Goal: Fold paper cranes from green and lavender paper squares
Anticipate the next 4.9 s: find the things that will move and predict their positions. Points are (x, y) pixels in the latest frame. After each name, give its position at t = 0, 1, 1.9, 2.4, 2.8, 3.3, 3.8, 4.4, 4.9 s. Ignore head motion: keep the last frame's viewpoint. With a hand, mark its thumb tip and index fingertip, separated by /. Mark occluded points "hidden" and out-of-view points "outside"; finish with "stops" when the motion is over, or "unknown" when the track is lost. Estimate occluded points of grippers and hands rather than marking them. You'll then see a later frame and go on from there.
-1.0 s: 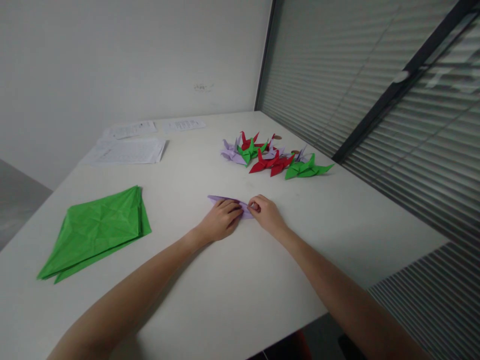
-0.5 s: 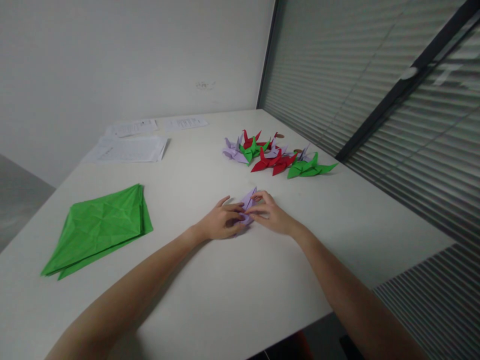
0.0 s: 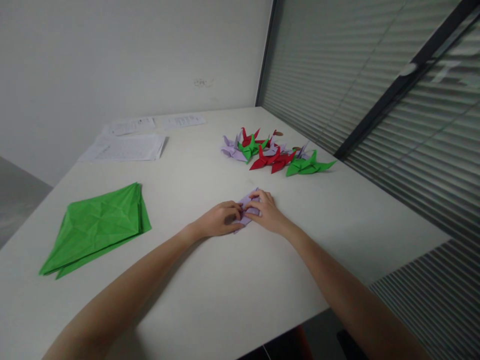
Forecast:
lavender paper being folded: (245, 210) (246, 207) (252, 203) stops
left hand: (243, 227)/(242, 222) (242, 226)/(243, 216) (239, 218)/(240, 212) (244, 228)/(253, 216) (243, 229)/(252, 214) (243, 230)/(251, 220) (244, 231)/(249, 220) (242, 226)/(242, 221) (237, 223)/(247, 209)
right hand: (246, 214)/(244, 211) (247, 211)/(251, 203) (254, 204)/(259, 198) (254, 204)/(259, 198) (254, 203)/(263, 196) (256, 202)/(266, 202) stops

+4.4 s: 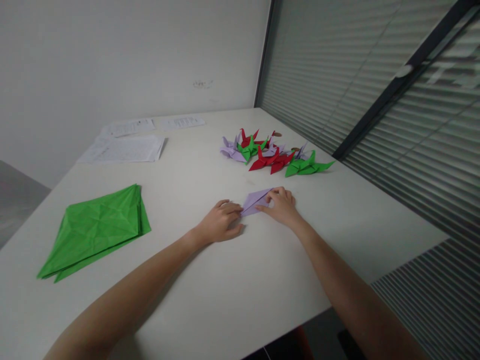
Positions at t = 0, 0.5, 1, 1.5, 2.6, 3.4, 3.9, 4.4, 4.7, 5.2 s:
lavender paper being folded: (253, 203) (253, 203) (251, 203) (240, 208) (241, 208) (246, 213) stops
left hand: (242, 227)/(242, 222) (237, 224)/(247, 210) (243, 229)/(245, 223) (242, 228)/(247, 214) (241, 220)/(239, 214) (246, 227)/(245, 221) (247, 227)/(250, 209) (240, 230)/(248, 216) (241, 231)/(241, 226) (240, 222)/(242, 215)
right hand: (256, 206)/(267, 204) (256, 206)/(267, 204) (255, 205)/(264, 205) (250, 221)/(247, 211) (250, 214)/(245, 212) (253, 208)/(251, 205) (249, 211)/(248, 212) (257, 230)/(248, 217) (256, 225)/(251, 221) (256, 209)/(254, 211)

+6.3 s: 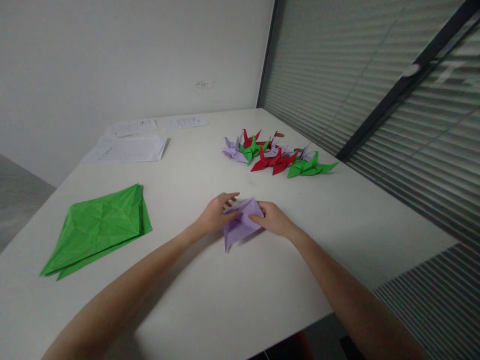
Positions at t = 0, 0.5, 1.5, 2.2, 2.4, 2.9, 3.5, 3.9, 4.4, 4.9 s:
lavender paper being folded: (242, 221) (244, 210) (245, 213) (243, 206) (239, 205) (241, 210) (241, 211) (241, 211) (241, 209) (242, 206)
left hand: (237, 211)/(240, 195) (256, 229)/(246, 222) (248, 229)/(245, 223) (246, 219)/(242, 221) (244, 216)/(242, 218) (244, 219)/(240, 221) (246, 220)/(241, 219) (245, 220)/(241, 218) (251, 232)/(250, 228) (251, 232)/(253, 222)
right hand: (249, 216)/(247, 215) (249, 203)/(248, 207) (252, 207)/(259, 209) (259, 209)/(259, 206) (257, 218)/(251, 208) (257, 216)/(258, 220) (255, 219)/(256, 222) (253, 220)/(252, 220) (254, 212)/(256, 212) (254, 207)/(259, 208)

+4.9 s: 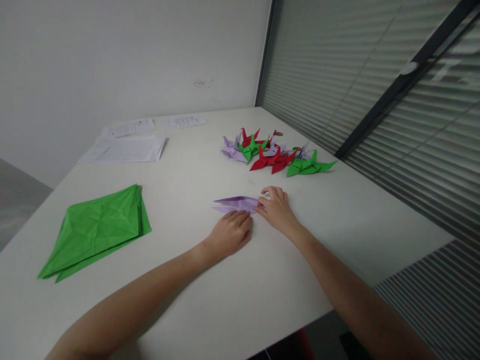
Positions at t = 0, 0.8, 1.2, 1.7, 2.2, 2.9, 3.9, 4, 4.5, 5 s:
lavender paper being folded: (241, 205) (234, 201) (234, 201) (234, 202) (235, 201) (235, 202) (251, 201) stops
left hand: (250, 231)/(253, 222) (249, 230)/(249, 212) (249, 230)/(250, 213) (251, 232)/(248, 219) (251, 232)/(250, 218) (251, 231)/(250, 216) (252, 240)/(255, 226) (252, 241)/(256, 226) (251, 239)/(260, 223) (251, 240)/(261, 229)
right hand: (254, 207)/(259, 207) (256, 209)/(256, 203) (255, 208)/(253, 205) (255, 212)/(254, 212) (255, 209)/(255, 209) (255, 207)/(259, 205) (257, 216)/(256, 215) (256, 216)/(255, 215) (255, 216)/(251, 212) (253, 218)/(246, 197)

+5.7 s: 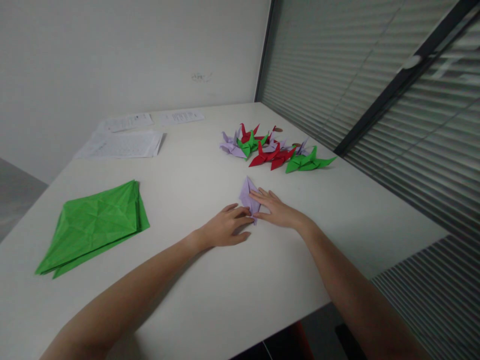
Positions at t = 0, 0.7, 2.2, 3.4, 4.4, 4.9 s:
lavender paper being folded: (251, 200) (248, 203) (241, 206) stops
left hand: (249, 235)/(257, 222) (249, 229)/(256, 218) (248, 228)/(250, 215) (231, 210)/(234, 197) (244, 201)/(243, 203) (245, 204)/(245, 205)
right hand: (253, 215)/(246, 195) (251, 218)/(244, 195) (247, 213)/(238, 200) (255, 203)/(246, 196) (248, 198)/(252, 195) (246, 202)/(248, 183)

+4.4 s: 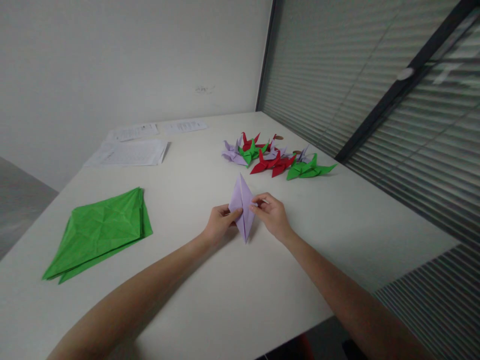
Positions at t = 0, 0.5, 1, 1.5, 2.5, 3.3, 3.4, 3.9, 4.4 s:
lavender paper being folded: (242, 208) (244, 210) (250, 207) (253, 207) (252, 207) (244, 213) (244, 214) (245, 215) (249, 220)
left hand: (245, 209)/(244, 211) (246, 211)/(246, 212) (251, 217)/(248, 217) (251, 219)/(244, 225) (247, 218)/(248, 215) (243, 227)/(243, 225) (244, 228)/(242, 226) (244, 223)/(241, 224) (249, 233)/(252, 232)
right hand: (249, 206)/(253, 202) (247, 210)/(249, 190) (250, 205)/(251, 200) (255, 202)/(255, 201) (253, 205)/(253, 201) (249, 224)/(245, 223) (249, 224)/(245, 225) (249, 219)/(245, 223) (251, 222)/(250, 227)

